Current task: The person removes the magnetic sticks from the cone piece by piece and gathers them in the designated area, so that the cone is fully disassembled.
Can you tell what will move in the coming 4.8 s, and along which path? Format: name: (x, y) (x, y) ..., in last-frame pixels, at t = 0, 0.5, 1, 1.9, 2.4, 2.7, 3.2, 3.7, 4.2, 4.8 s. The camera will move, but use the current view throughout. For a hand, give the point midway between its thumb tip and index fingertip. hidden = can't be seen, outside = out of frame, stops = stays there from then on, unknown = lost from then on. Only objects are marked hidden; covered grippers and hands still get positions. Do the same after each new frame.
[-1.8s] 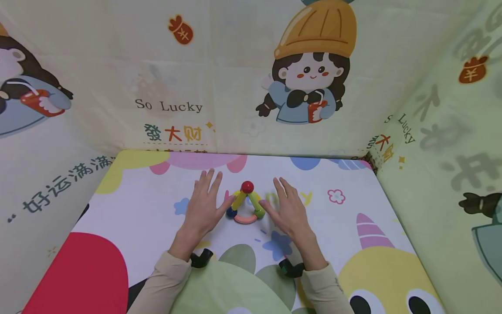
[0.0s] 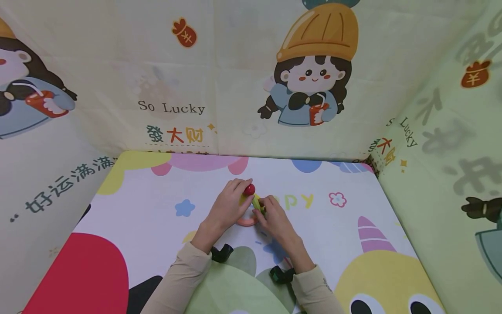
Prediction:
red magnetic ball: (249, 189) (249, 190) (249, 190) (248, 190) (248, 189) (248, 189) (247, 189) (242, 185) (230, 181) (215, 179)
left hand: (252, 191) (253, 190) (253, 192) (252, 192) (252, 191) (252, 191) (251, 190) (247, 186) (236, 182) (217, 180)

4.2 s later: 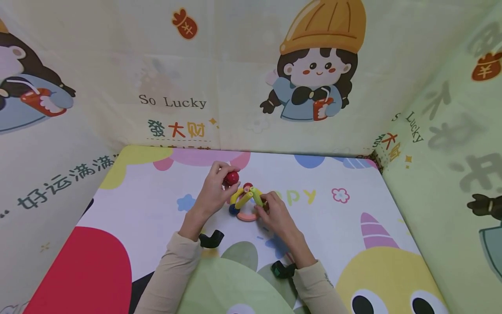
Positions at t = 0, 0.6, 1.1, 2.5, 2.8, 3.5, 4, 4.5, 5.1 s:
red magnetic ball: (232, 178) (217, 176) (205, 177) (198, 180) stops
left hand: (238, 179) (219, 177) (205, 176) (197, 180) (197, 180) (197, 179) (202, 175) (218, 177) (242, 192)

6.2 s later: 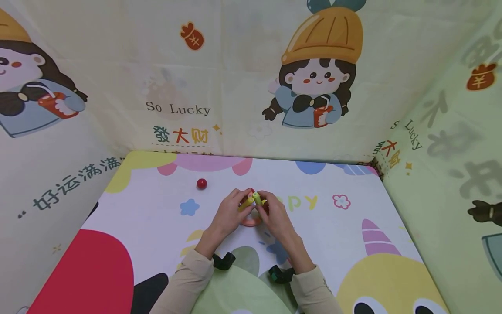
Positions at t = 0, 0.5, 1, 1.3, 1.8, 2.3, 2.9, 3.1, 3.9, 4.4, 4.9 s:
light green magnetic stick: (258, 201) (260, 200) (260, 199) (265, 201) (274, 207) (282, 214) (281, 222) stops
straight yellow magnetic stick: (247, 203) (245, 202) (241, 201) (236, 202) (224, 209) (219, 217) (218, 221) (219, 220) (216, 219) stops
left hand: (252, 201) (251, 205) (246, 205) (240, 205) (225, 210) (216, 220) (215, 225) (217, 222) (250, 205) (255, 215) (255, 219)
right hand: (256, 202) (257, 200) (258, 200) (262, 201) (273, 206) (282, 216) (281, 226) (280, 224) (274, 222) stops

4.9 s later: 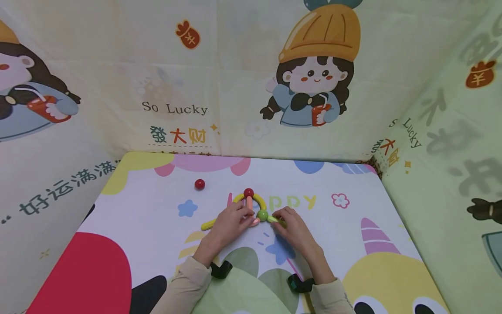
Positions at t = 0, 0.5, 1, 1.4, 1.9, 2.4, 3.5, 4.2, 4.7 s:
light green magnetic stick: (278, 222) (277, 219) (276, 215) (275, 215) (274, 213) (273, 213) (273, 213) (278, 216) (279, 214)
left hand: (253, 220) (252, 219) (251, 214) (251, 213) (258, 210) (264, 211) stops
right hand: (272, 224) (272, 221) (270, 216) (268, 215) (266, 214) (266, 215) (267, 215) (276, 219) (280, 218)

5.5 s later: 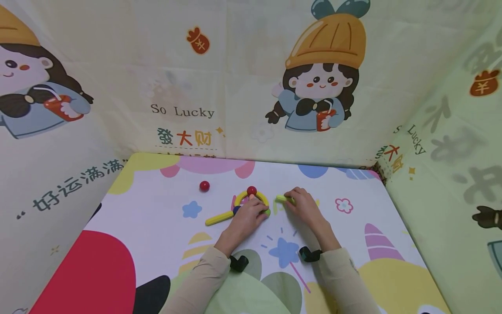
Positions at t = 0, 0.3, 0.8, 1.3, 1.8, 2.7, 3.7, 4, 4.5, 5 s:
light green magnetic stick: (284, 199) (285, 190) (285, 183) (285, 176) (284, 176) (289, 177) stops
straight pink magnetic stick: (252, 197) (252, 197) (252, 197) (252, 197) (252, 197) (252, 197) (252, 197) (253, 207) stops
right hand: (285, 201) (286, 192) (286, 183) (287, 177) (287, 176) (281, 181) (257, 201) (252, 207) (246, 210) (250, 206)

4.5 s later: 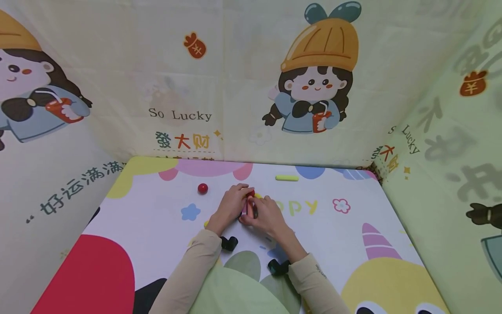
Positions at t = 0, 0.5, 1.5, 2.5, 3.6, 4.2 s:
straight pink magnetic stick: (250, 208) (253, 205) (259, 197) (260, 197) (275, 198) (276, 197)
right hand: (244, 211) (248, 207) (260, 199) (261, 200) (278, 202) (279, 201)

